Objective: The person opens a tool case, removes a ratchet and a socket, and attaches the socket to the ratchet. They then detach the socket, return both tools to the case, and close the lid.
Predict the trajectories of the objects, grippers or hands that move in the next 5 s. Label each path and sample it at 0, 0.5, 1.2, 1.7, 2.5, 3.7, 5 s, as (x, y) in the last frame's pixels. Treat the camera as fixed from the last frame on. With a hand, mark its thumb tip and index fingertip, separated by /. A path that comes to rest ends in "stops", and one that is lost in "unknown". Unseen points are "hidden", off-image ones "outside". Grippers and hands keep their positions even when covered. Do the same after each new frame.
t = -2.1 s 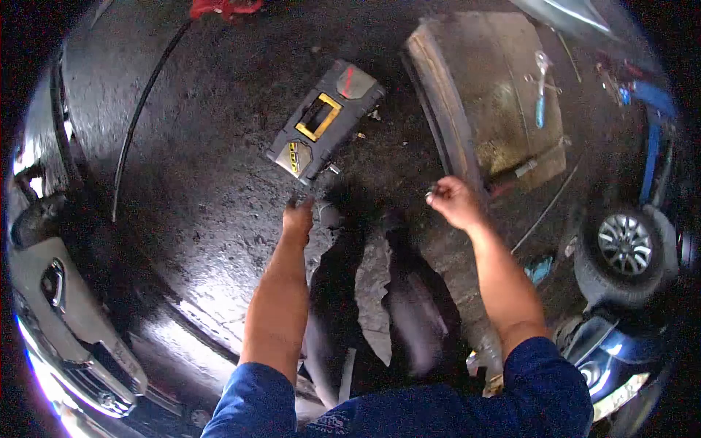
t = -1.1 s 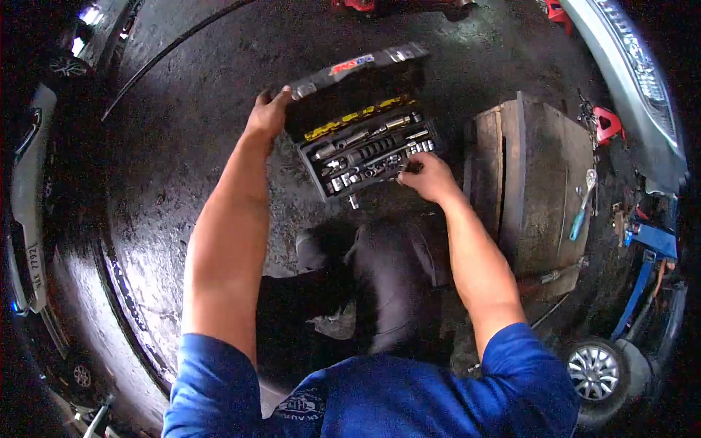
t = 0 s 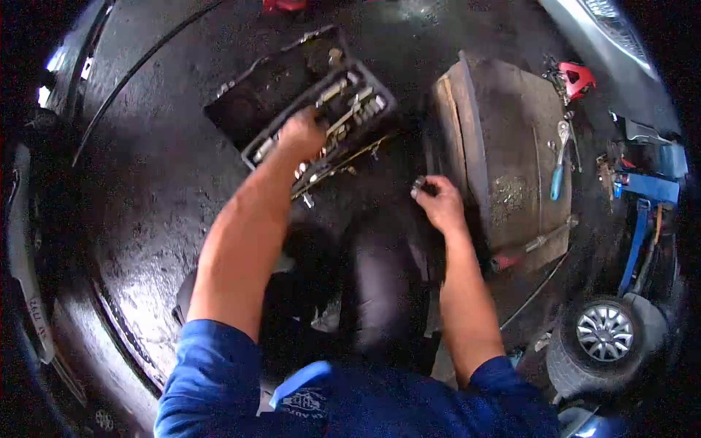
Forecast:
gray tool tray with sockets: (320, 129) (229, 113) (207, 122) (215, 119) (212, 126) (222, 130) (271, 146)
small dark metal socket: (421, 186) (378, 166) (338, 99) (380, 131) (357, 103) hidden hidden
left hand: (325, 124)/(315, 114) (233, 97)/(232, 83) (206, 111)/(203, 99) (209, 110)/(209, 100) (201, 122)/(201, 111) (209, 130)/(209, 117) (228, 107)/(223, 99)
right hand: (414, 191)/(424, 179) (378, 173)/(383, 162) (333, 105)/(344, 93) (375, 137)/(386, 126) (354, 105)/(362, 99) (364, 109)/(366, 105) (381, 198)/(375, 195)

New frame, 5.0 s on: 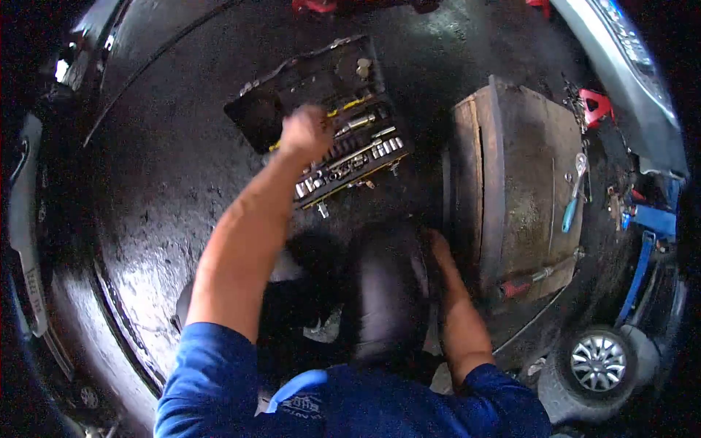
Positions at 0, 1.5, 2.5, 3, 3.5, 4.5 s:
black and yellow toolbox: (326, 128) (320, 146) (310, 152) stops
left hand: (333, 125)/(323, 115) (257, 149)/(260, 126) (256, 161)/(259, 139) (255, 165)/(258, 144) unknown
right hand: (430, 228)/(422, 225) (375, 214)/(373, 193) (311, 179)/(304, 165) (300, 184)/(295, 175) (304, 181)/(300, 169) (283, 199)/(283, 197)

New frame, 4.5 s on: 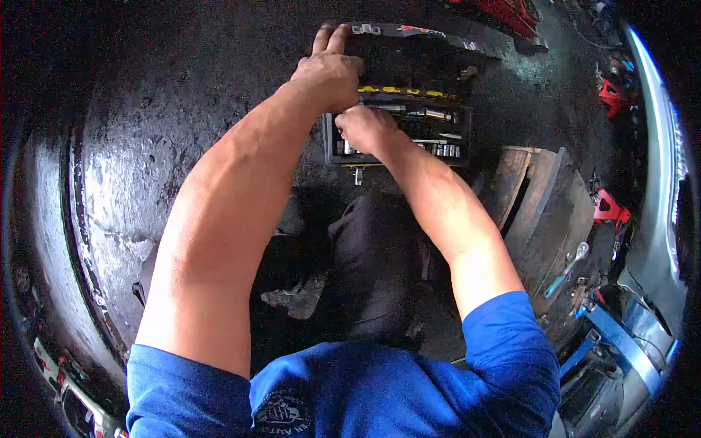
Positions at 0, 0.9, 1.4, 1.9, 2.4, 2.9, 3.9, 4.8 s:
black and yellow toolbox: (403, 99) (403, 100) (408, 103) (406, 99) (415, 99) (413, 97) (412, 96) (424, 90)
blue-handled ratchet with socket: (567, 269) (567, 269) (567, 269) (567, 269) (567, 269) (567, 269) (567, 269) (583, 248)
left hand: (349, 84)/(363, 62) (351, 77)/(362, 60) (349, 79)/(360, 64) (341, 68)/(349, 60) (345, 67)/(350, 53) (343, 66)/(348, 52) (342, 55)/(351, 46) (433, 21)/outside
right hand: (345, 126)/(344, 124) (374, 102)/(368, 94) (361, 116)/(352, 106) (353, 117)/(347, 114) (348, 110)/(347, 110) (352, 102)/(348, 99) (455, 133)/(450, 132) (572, 255)/(566, 263)

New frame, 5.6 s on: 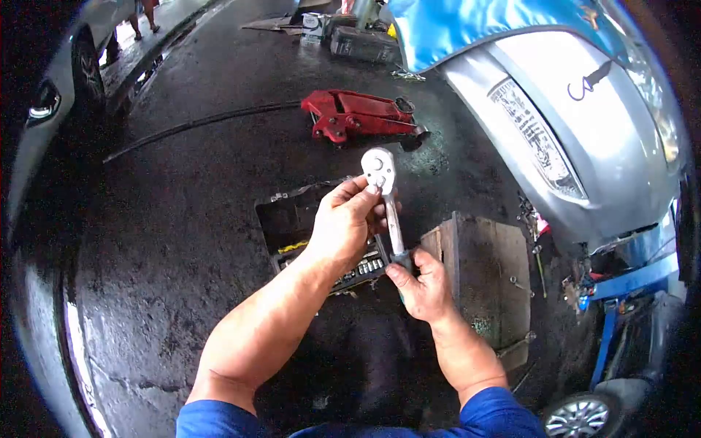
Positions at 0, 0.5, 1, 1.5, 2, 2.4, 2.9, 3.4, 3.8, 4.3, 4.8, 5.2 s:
blue-handled ratchet with socket: (392, 219) (393, 225) (310, 214) (290, 206) (287, 191) (281, 184) (282, 185) (289, 191) (302, 197) (312, 189) (319, 175) (317, 197)
slim chrome bit socket: hidden hidden hidden hidden hidden hidden hidden hidden (350, 189) (336, 156) (344, 157) (361, 149)
left hand: (376, 186)/(383, 176) (378, 189)/(385, 178) (299, 149)/(317, 147) (271, 136)/(286, 132) (267, 137)/(276, 129) (260, 137)/(269, 126) (265, 137)/(273, 130) (279, 140)/(281, 134) (304, 151)/(307, 142) (321, 155)/(323, 143) (329, 161)/(320, 145) (314, 151)/(316, 143)
right hand: (389, 266)/(399, 267) (388, 269)/(395, 269) (338, 256)/(338, 257) (299, 269)/(303, 269) (296, 270)/(301, 268) (296, 270)/(301, 264) (292, 269)/(299, 264) (294, 265)/(294, 263) (354, 184)/(356, 186) (340, 161)/(341, 149) (341, 158)/(350, 151) (362, 153)/(367, 142)

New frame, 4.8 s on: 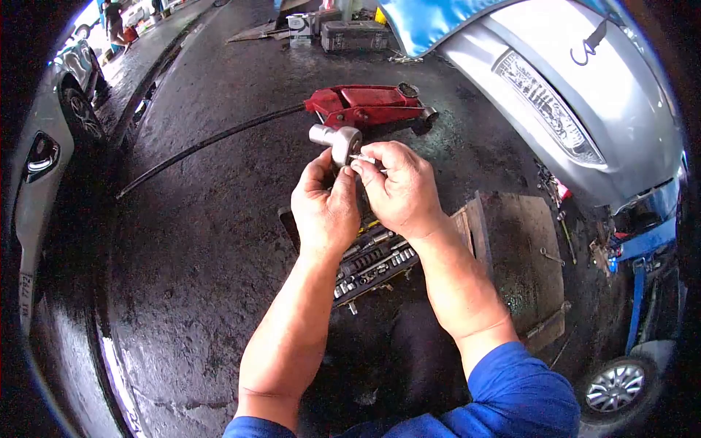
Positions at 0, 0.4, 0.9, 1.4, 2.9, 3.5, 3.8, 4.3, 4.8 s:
blue-handled ratchet with socket: (342, 181) (344, 203) (351, 204) (352, 204) (356, 177) (335, 228) (336, 234) (341, 232) (342, 226)
slim chrome bit socket: (365, 159) (380, 148) (371, 151) (371, 152) (388, 160) (369, 171) (343, 175) (341, 174) (353, 168)
left hand: (349, 164)/(337, 149) (332, 157)/(333, 147) (337, 159)/(340, 148) (341, 160)/(343, 149) (355, 159)/(344, 148) (283, 148)/(344, 140) (283, 149)/(355, 140) (295, 149)/(350, 155) (301, 148)/(347, 158)
right hand: (362, 160)/(369, 152) (382, 151)/(385, 140) (379, 156)/(377, 141) (375, 155)/(377, 143) (392, 162)/(390, 151) (375, 178)/(376, 160) (363, 179)/(352, 165) (364, 184)/(348, 168) (360, 172)/(354, 159)

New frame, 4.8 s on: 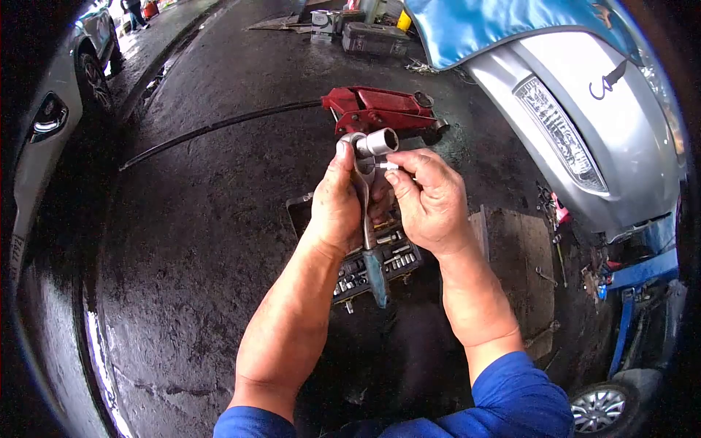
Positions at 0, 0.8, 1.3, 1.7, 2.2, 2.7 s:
blue-handled ratchet with socket: (368, 221) (306, 216) (296, 217) (296, 223) (305, 228) (311, 231)
slim chrome bit socket: (388, 165) (366, 227) (344, 258) (345, 257) hidden hidden
left hand: (338, 139)/(380, 155) (247, 133)/(281, 131) (228, 135)/(260, 139) (234, 141)/(267, 149) (251, 152)/(283, 154) (256, 151)/(291, 152)
right hand: (394, 170)/(392, 157) (361, 226)/(363, 222) (340, 260)/(341, 255) (341, 259)/(340, 254) (339, 263)/(336, 261) (336, 269)/(336, 267)

